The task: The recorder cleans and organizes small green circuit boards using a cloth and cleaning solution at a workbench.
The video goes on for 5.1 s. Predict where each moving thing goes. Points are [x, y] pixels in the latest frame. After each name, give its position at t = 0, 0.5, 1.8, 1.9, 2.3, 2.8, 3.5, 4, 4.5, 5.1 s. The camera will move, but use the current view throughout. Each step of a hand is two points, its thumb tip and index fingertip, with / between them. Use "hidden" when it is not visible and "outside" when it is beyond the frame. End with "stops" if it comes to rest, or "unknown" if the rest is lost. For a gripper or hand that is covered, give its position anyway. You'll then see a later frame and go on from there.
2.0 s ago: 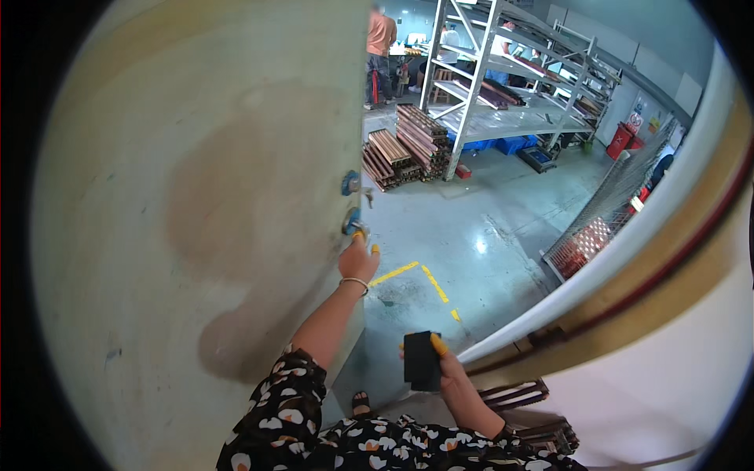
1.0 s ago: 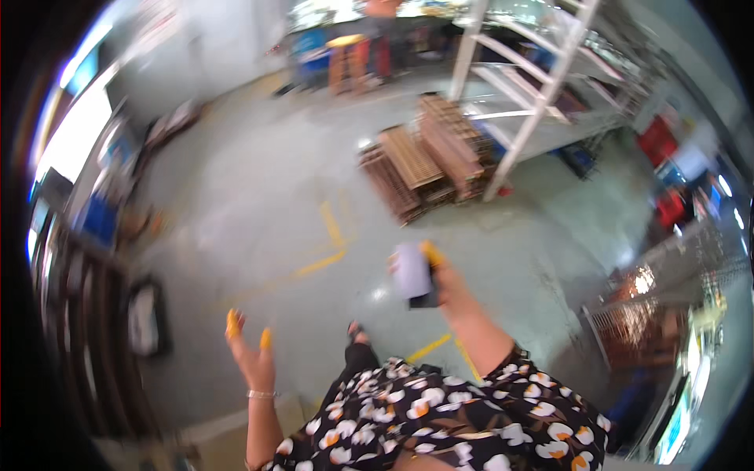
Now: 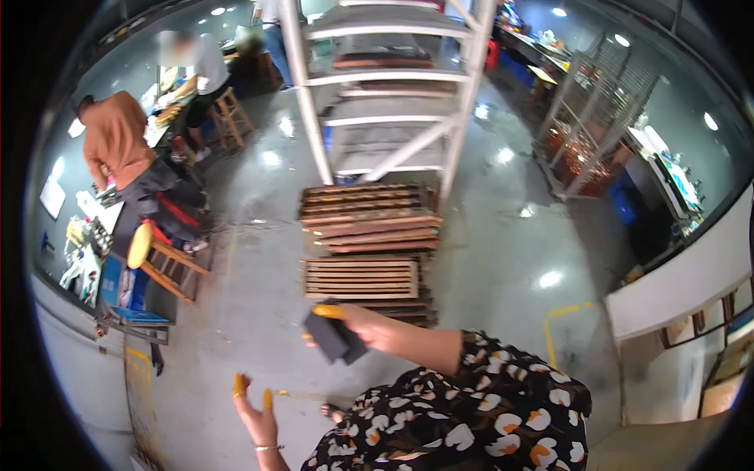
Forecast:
small stack of black plates: [335, 333] [236, 277] [229, 106] [228, 100] [226, 91] [208, 84] [211, 81] [209, 75] hidden hidden
left hand: [267, 394]/[239, 376] [194, 301]/[179, 276] [226, 106]/[225, 95] [226, 100]/[224, 91] [224, 90]/[222, 82] [206, 81]/[198, 81] [215, 83]/[210, 78] [208, 78]/[202, 80] [206, 96]/[197, 101] [208, 99]/[200, 102]
right hand: [318, 307]/[311, 321] [233, 252]/[228, 263] [232, 103]/[229, 110] [230, 99]/[227, 105] [229, 90]/[226, 96] [212, 80]/[207, 88] [207, 75]/[205, 80] stops

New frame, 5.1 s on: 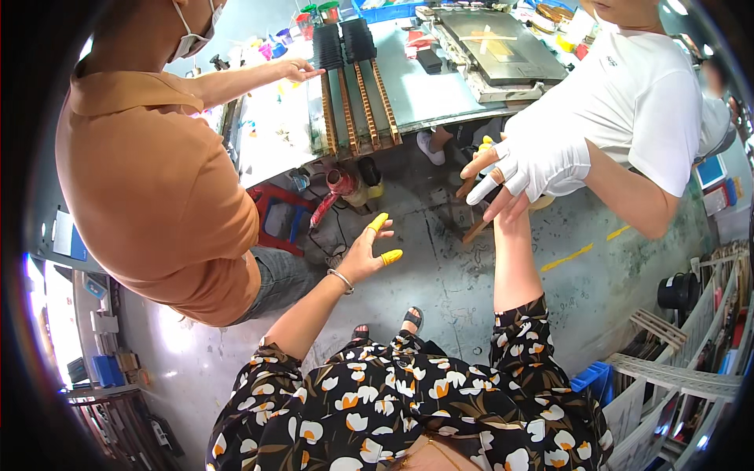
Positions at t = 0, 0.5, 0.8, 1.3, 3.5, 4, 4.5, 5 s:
left hand: [398, 257]/[386, 216] [396, 258]/[385, 220] [394, 264]/[379, 226] [352, 344]/[345, 311] outside outside outside outside
right hand: [518, 147]/[490, 152] [517, 139]/[485, 154] [530, 132]/[503, 115] [424, 267]/[413, 274] outside unknown

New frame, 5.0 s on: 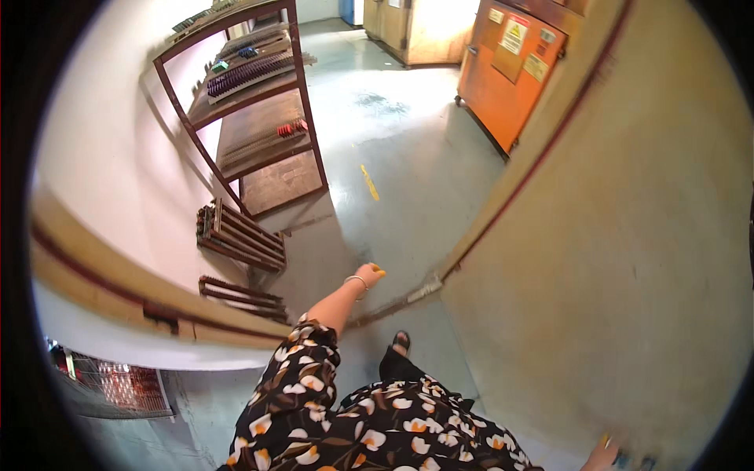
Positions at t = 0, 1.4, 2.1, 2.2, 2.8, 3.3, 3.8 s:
left hand: [381, 276]/[375, 274] [377, 91]/[372, 96] [348, 60]/[347, 64] [346, 61]/[344, 64] [329, 2]/[331, 3] outside outside
right hand: [605, 435]/[614, 439] [473, 88]/[474, 89] [424, 51]/[424, 53] [410, 41]/[410, 42] [365, 30]/[367, 31] [322, 20]/[323, 20] [291, 27]/[291, 28]

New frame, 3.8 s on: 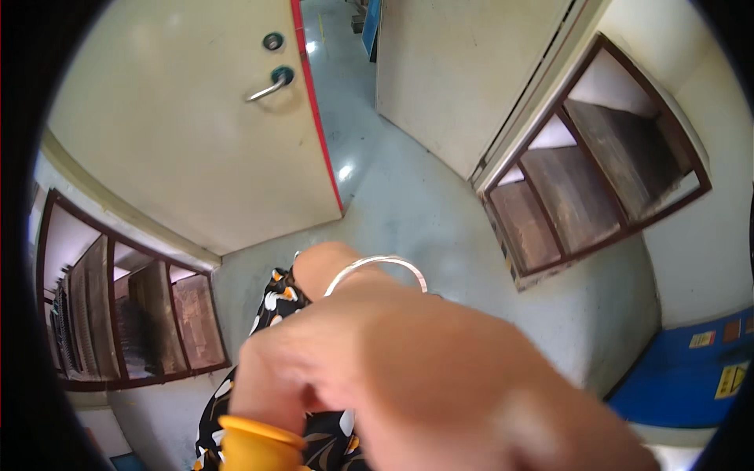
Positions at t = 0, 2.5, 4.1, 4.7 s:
right hand: [490, 369]/[486, 366] [332, 15]/[332, 16] outside outside

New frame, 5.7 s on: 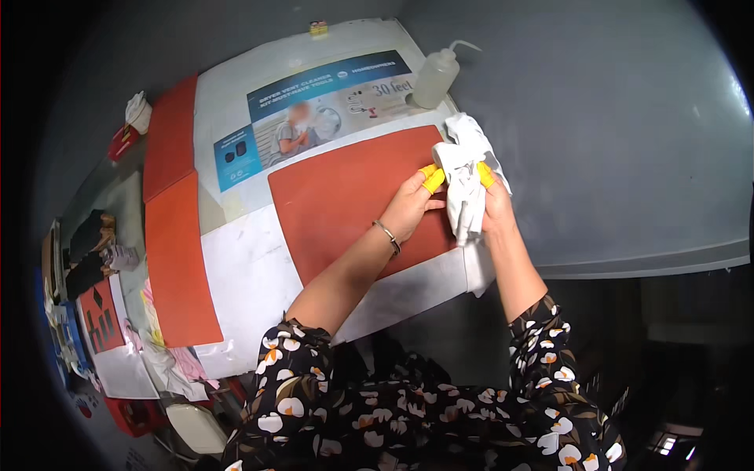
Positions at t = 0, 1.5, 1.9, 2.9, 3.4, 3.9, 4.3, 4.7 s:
stained white cleaning cloth: [463, 191] [454, 259] [424, 251] [436, 251] [464, 288] [497, 333] [482, 345] [459, 312]
translucent squeeze bottle: [436, 78] [436, 78] [436, 78] [436, 78] [436, 78] [436, 78] [409, 70] [233, 207]
left hand: [433, 178]/[441, 169] [463, 175]/[481, 162] [432, 214]/[432, 183] [432, 266]/[426, 197] [456, 292]/[468, 281] [445, 113]/[418, 74] [424, 89]/[409, 63] [243, 231]/[218, 191]
right hand: [482, 167]/[463, 159] [488, 196]/[469, 195] [452, 203]/[436, 201] [458, 245]/[454, 248] [458, 296]/[454, 265] [506, 330]/[492, 319] [481, 341]/[476, 326] [452, 317]/[445, 310]

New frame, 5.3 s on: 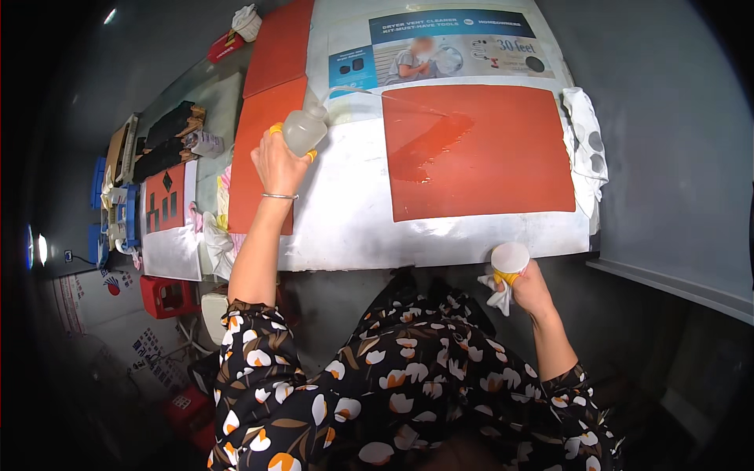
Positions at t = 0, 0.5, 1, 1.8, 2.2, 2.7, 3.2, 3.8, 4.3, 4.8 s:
stained white cleaning cloth: [507, 267] [515, 278] [520, 296] [484, 284] [471, 241] [470, 203] [495, 204] [522, 199] [476, 177] [539, 188]
translucent squeeze bottle: [303, 131] [305, 132] [426, 24] [474, 34] stops
left hand: [309, 153]/[287, 129] [309, 156]/[292, 135] [437, 36]/[413, 20] [473, 294]/[503, 259] [453, 218]/[466, 225] [404, 219]/[389, 193] [402, 223]/[389, 197] stops
right hand: [500, 269]/[495, 268] [510, 286]/[503, 281] [509, 301]/[507, 297] [483, 264]/[469, 270] [476, 229]/[477, 221] [441, 175]/[443, 172] [465, 139]/[470, 140] [496, 87]/[505, 90] [424, 111]/[427, 109] [550, 101]/[554, 104]

